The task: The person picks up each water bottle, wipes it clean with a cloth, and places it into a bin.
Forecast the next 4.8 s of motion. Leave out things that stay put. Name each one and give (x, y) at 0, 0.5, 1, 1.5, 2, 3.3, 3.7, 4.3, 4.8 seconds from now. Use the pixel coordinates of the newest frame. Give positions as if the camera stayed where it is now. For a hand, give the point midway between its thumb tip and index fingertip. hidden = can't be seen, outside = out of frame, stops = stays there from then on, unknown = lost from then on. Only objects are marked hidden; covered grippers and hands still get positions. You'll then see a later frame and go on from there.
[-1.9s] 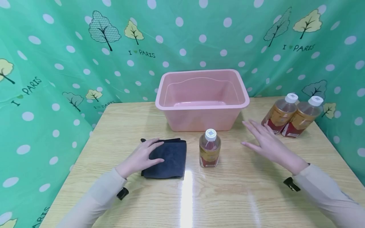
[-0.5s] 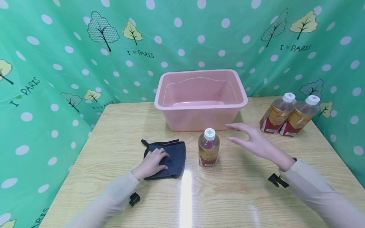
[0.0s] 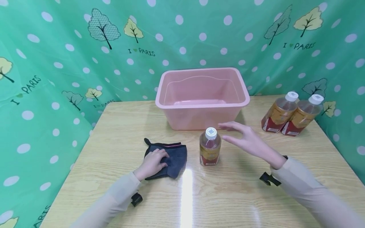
dark navy cloth: (168, 160) (168, 158) (172, 155) (180, 148) (190, 149) (192, 153) (190, 157) (187, 160) (187, 159)
left hand: (165, 163) (165, 159) (168, 152) (175, 144) (186, 143) (189, 151) (189, 155) (189, 160) (188, 159)
right hand: (220, 131) (213, 133) stops

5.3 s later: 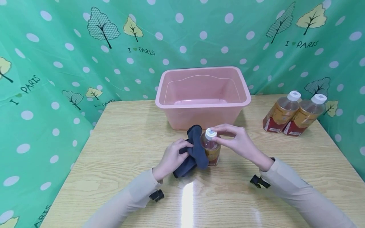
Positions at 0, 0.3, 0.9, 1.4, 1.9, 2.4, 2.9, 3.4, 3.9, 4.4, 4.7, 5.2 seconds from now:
dark navy cloth: (192, 152) (193, 150) (192, 152) (191, 155) (187, 159) (188, 158) (191, 154) (192, 150) (192, 151) (191, 155) (189, 156) (187, 157)
left hand: (188, 151) (189, 148) (189, 150) (189, 154) (189, 158) (189, 158) (189, 153) (188, 148) (188, 149) (188, 153) (189, 155) (189, 158)

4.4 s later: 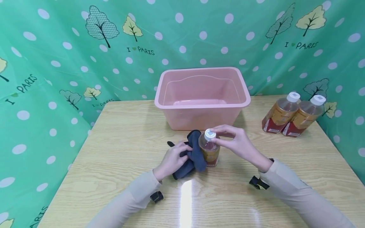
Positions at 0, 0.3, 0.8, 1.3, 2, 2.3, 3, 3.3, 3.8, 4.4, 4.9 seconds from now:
dark navy cloth: (190, 156) (189, 157) (186, 158) (186, 158) (182, 158) (180, 158) (178, 157) (178, 157) (179, 157) (180, 157) (183, 154)
left hand: (188, 154) (188, 156) (188, 158) (188, 159) (183, 157) (180, 156) (176, 156) (176, 156) (176, 156) (177, 155) (179, 152)

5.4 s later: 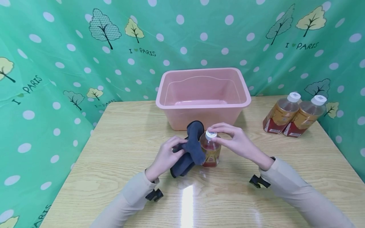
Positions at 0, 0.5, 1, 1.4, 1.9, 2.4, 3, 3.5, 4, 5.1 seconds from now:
dark navy cloth: (189, 150) (193, 150) (192, 153) (189, 158) (188, 161) (192, 154) (193, 152) (192, 155) (189, 160) (192, 152)
left hand: (184, 147) (189, 148) (189, 151) (188, 157) (188, 159) (188, 152) (189, 150) (189, 153) (189, 158) (189, 149)

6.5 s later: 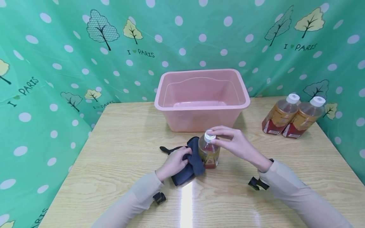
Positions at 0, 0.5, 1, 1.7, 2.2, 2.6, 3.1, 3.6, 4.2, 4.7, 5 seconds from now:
left hand: (187, 159) (187, 160) (184, 158) (178, 157) (179, 157) (179, 158) (183, 153) (188, 153) (187, 160) stops

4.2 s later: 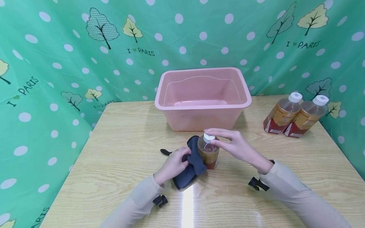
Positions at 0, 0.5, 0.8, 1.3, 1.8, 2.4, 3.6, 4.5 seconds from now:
dark navy cloth: (188, 163) (187, 165) (189, 162) (191, 154) (192, 154) (189, 160) (191, 155) (189, 159)

